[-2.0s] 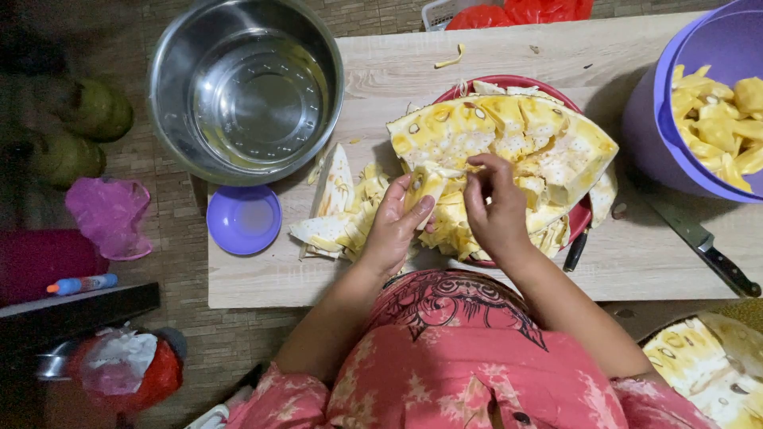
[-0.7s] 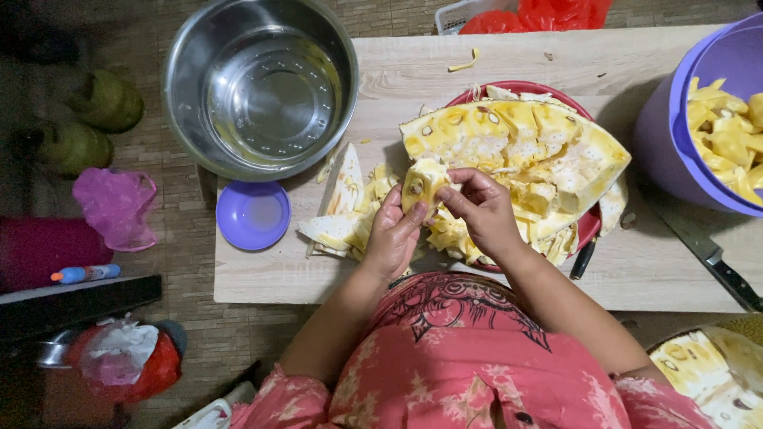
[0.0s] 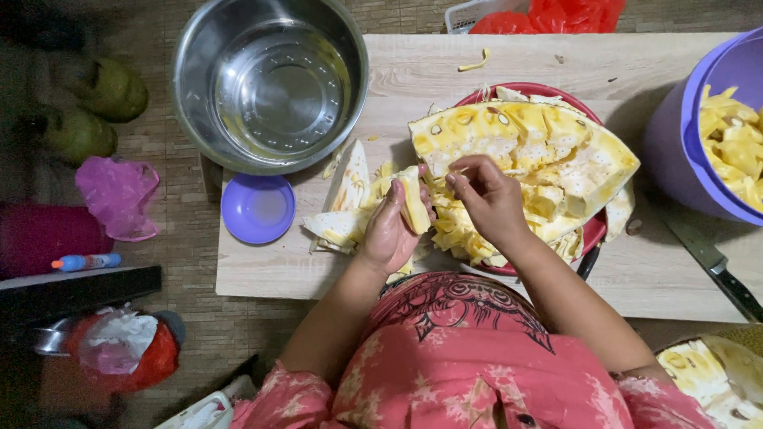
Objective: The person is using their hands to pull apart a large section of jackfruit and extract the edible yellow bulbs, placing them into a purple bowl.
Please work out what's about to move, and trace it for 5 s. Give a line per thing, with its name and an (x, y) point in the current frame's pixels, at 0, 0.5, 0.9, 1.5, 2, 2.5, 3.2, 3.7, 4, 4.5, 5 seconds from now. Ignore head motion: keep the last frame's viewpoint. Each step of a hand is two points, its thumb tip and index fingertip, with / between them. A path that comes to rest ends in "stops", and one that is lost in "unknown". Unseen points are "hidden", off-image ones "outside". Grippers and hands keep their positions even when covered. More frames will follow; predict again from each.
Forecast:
yellow jackfruit bulb with cut seed: (412, 200) (404, 196) (408, 195) (423, 213) (407, 201) (419, 193) (415, 198) (415, 210) (399, 198) (387, 194) (355, 182)
left hand: (396, 181)/(424, 170) (386, 177)/(411, 159) (397, 179)/(406, 161) (417, 198)/(435, 184) (396, 184)/(418, 159) (426, 209)/(422, 156) (398, 183)/(424, 156) (390, 191)/(427, 173) (372, 175)/(402, 154) (362, 172)/(399, 161) (321, 170)/(352, 148)
right hand: (451, 175)/(453, 165) (416, 217)/(416, 199) (421, 227)/(424, 226) (496, 149)/(497, 150) (426, 197)/(423, 179) (433, 194)/(434, 192) (422, 195)/(429, 181) (466, 149)/(465, 149) (425, 182)/(426, 161) (431, 187)/(429, 187) (406, 203)/(404, 198)

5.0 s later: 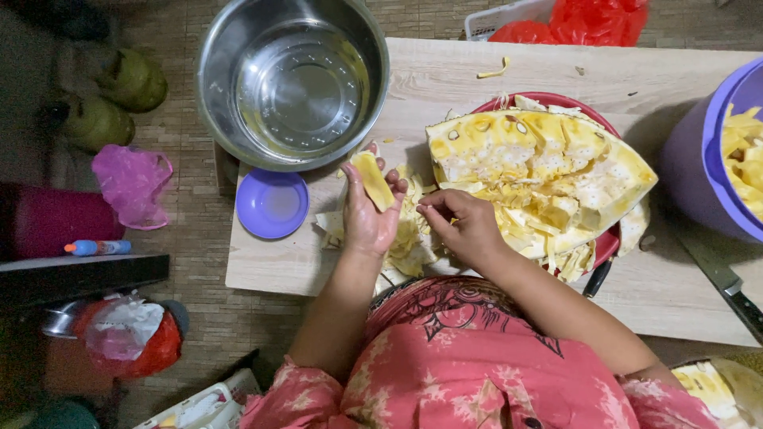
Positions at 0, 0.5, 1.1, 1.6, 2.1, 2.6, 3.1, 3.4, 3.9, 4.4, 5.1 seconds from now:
yellow jackfruit bulb with cut seed: (372, 181) (419, 202) (452, 205) (435, 199) (704, 185) hidden hidden hidden hidden hidden hidden
left hand: (340, 167)/(372, 147) (420, 213)/(415, 163) (461, 229)/(447, 180) (443, 208)/(426, 182) (546, 246)/(545, 218) (575, 225)/(586, 196) (548, 228)/(562, 210) (539, 226)/(563, 203) (517, 232)/(526, 208) (542, 225)/(558, 212) (558, 240)/(573, 226)
right hand: (423, 205)/(421, 200) (451, 194)/(441, 175) (487, 213)/(494, 208) (458, 217)/(463, 201) (696, 191)/(714, 191) (672, 214)/(695, 184) (749, 178)/(756, 172) (553, 224)/(554, 213) (546, 222)/(558, 207) (557, 231)/(563, 218) (554, 236)/(560, 215)

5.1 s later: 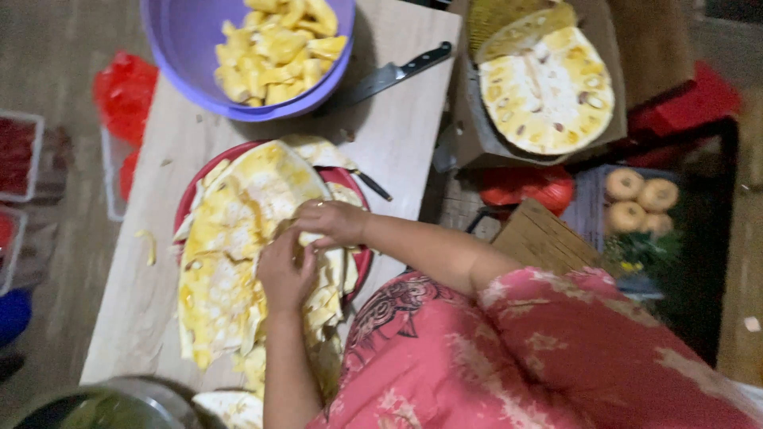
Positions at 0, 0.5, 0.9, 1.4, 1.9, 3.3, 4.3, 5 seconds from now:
pale yellow jackfruit bulb: hidden hidden hidden hidden hidden (254, 334) (206, 425) outside
left hand: (313, 245)/(302, 229) (307, 238)/(300, 224) (302, 238)/(295, 238) (300, 245)/(290, 220) (301, 238)/(288, 229) (260, 350)/(245, 324) (229, 414)/(187, 413) (235, 423)/outside
right hand: (306, 253)/(291, 234) (305, 239)/(298, 229) (308, 229)/(302, 223) (322, 228)/(324, 222) (327, 235)/(333, 224) (254, 297)/(256, 293) (235, 411)/(221, 418) (220, 405)/(209, 412)

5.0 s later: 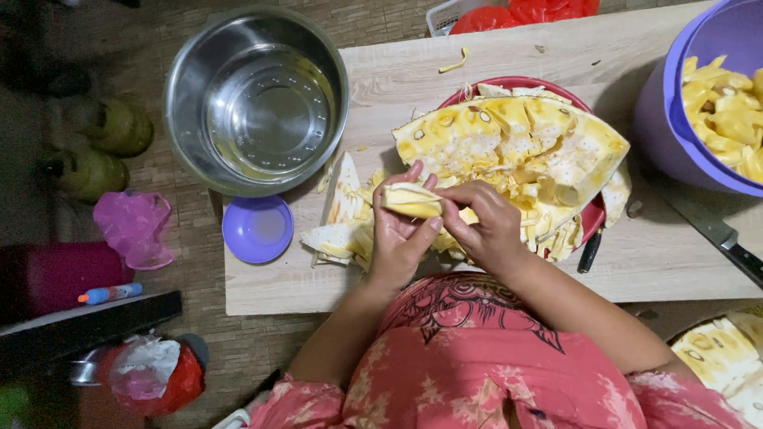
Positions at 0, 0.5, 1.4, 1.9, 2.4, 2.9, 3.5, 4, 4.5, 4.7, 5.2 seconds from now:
pale yellow jackfruit bulb: (411, 200) (403, 222) (384, 225) (341, 216) (356, 216) (335, 222) (512, 186) outside stops
left hand: (443, 221)/(409, 183) (436, 227)/(418, 204) (409, 223)/(395, 196) (367, 215)/(341, 187) (383, 216)/(364, 189) (366, 224)/(355, 189) (523, 191)/(516, 150) (513, 202)/(523, 187) (506, 197)/(507, 195) stops
right hand: (444, 200)/(438, 194) (428, 220)/(426, 209) (440, 183)/(438, 188) (405, 216)/(391, 185) (395, 203)/(394, 197) (406, 198)/(383, 165) (506, 202)/(504, 169) (607, 167)/(622, 150) (544, 213)/(547, 213) (509, 220)/(520, 191) (535, 212)/(548, 205)

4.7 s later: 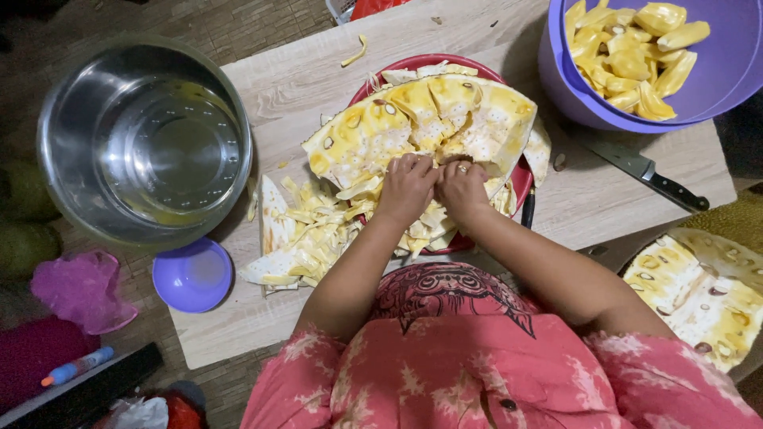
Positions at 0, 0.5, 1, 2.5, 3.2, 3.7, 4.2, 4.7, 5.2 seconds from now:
long yellow jackfruit bulb: hidden hidden (476, 195) (287, 255) (278, 233) (292, 239) (298, 247) (266, 248) (282, 258)
left hand: (435, 183)/(434, 180) (432, 179)/(432, 178) (487, 234)/(468, 175) (282, 270)/(256, 220) (280, 245)/(262, 215) (316, 246)/(278, 217) (320, 253)/(298, 226) (286, 246)/(260, 220) (294, 267)/(277, 226)
right hand: (446, 199)/(449, 169) (464, 189)/(475, 179) (488, 191)/(501, 169) (307, 193)/(301, 208) (309, 234)/(301, 236) (314, 233)/(312, 234) (329, 186)/(328, 185) (278, 254)/(266, 232) (300, 157)/(308, 162)

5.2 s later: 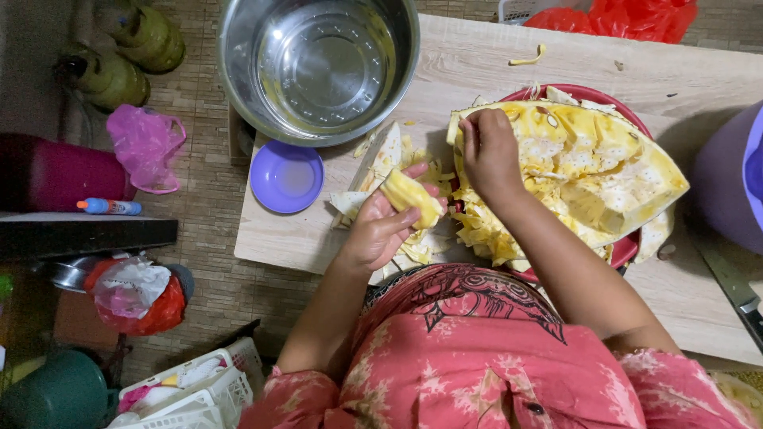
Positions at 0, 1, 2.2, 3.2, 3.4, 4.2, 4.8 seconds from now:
left hand: (420, 212)/(420, 169) (406, 203)/(419, 162) (468, 178)/(478, 156) (483, 180)/(485, 176) (470, 185)/(477, 184) (494, 171)/(508, 139) (492, 166)/(507, 133)
right hand: (467, 121)/(467, 129) (476, 126)/(477, 126) (637, 199)/(670, 189) (507, 213)/(508, 205) (530, 203)/(553, 199) (503, 199)/(501, 187) (477, 183)/(497, 180)

